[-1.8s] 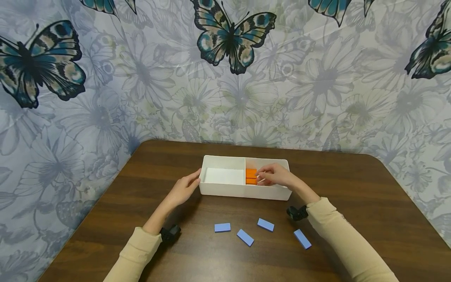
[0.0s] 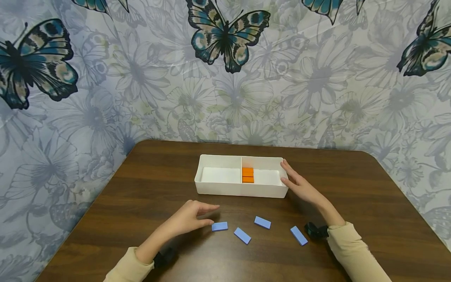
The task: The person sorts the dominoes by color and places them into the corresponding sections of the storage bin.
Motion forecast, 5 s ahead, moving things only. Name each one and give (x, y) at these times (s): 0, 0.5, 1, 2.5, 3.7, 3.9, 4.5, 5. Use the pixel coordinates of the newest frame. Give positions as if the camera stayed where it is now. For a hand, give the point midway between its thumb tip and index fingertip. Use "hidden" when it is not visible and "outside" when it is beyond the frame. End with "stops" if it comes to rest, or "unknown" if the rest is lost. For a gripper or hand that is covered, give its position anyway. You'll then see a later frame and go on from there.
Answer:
light blue domino: (220, 226) (220, 226) (220, 226) (223, 220) (233, 169) (233, 168) (233, 171) (230, 177)
left hand: (216, 217) (219, 228) (219, 227) (218, 219) (228, 170) (229, 169) (228, 172) (226, 177)

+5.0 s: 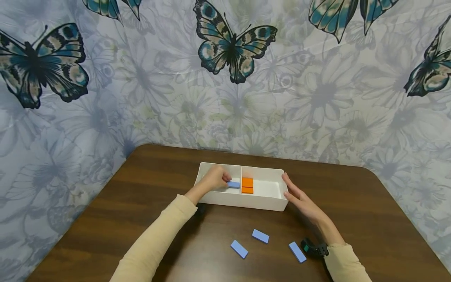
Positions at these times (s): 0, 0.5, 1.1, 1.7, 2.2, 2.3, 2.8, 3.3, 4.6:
left hand: (229, 185) (230, 182) (229, 181) (229, 180) (230, 180) (230, 179) (230, 178) (229, 178) (224, 176)

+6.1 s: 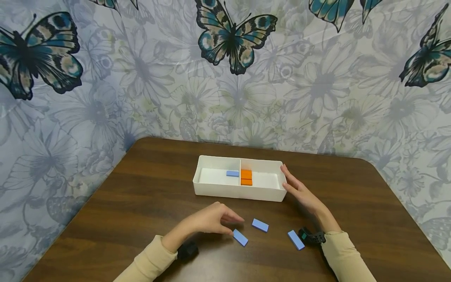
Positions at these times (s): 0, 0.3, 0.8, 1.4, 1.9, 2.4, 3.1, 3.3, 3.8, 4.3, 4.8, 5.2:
light blue domino: (240, 237) (240, 237) (240, 237) (240, 237) (241, 238) (241, 238) (241, 239) (241, 239) (242, 239) (243, 235) (241, 222) (235, 200)
left hand: (238, 231) (238, 237) (240, 239) (239, 238) (237, 238) (238, 236) (239, 237) (239, 237) (238, 237) (238, 233) (235, 221) (229, 200)

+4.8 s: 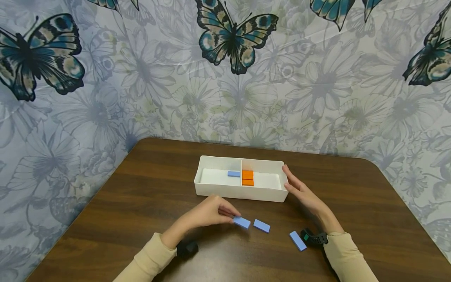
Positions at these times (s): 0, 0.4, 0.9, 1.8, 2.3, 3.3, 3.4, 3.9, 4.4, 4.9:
light blue domino: (242, 222) (236, 201) (229, 177) (231, 176) (232, 176) stops
left hand: (236, 221) (230, 201) (223, 178) (226, 176) (228, 177) (230, 179) (230, 179) (230, 178) (230, 177) (233, 169)

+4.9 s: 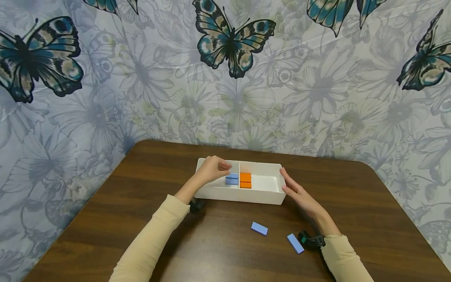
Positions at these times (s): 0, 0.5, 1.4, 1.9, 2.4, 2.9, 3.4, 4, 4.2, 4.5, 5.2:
light blue domino: (259, 228) (259, 228) (259, 228) (259, 228) (259, 228) (260, 228) (260, 228) (261, 226) (261, 221) (258, 208) (231, 176)
left hand: (231, 171) (243, 188) (256, 225) (258, 230) (254, 227) (255, 227) (258, 228) (259, 226) (258, 220) (254, 208) (227, 175)

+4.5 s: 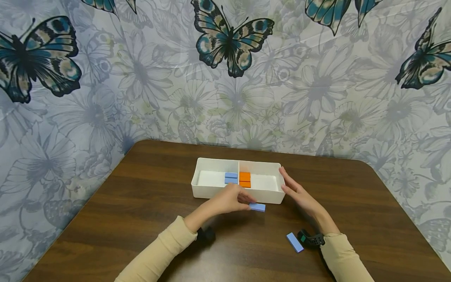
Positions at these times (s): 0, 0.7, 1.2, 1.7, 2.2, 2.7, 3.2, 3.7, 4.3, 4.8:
light blue domino: (257, 207) (231, 175) (221, 171) (221, 171) (229, 181) (231, 184) stops
left hand: (253, 208) (226, 175) (217, 171) (216, 171) (223, 180) (227, 184) stops

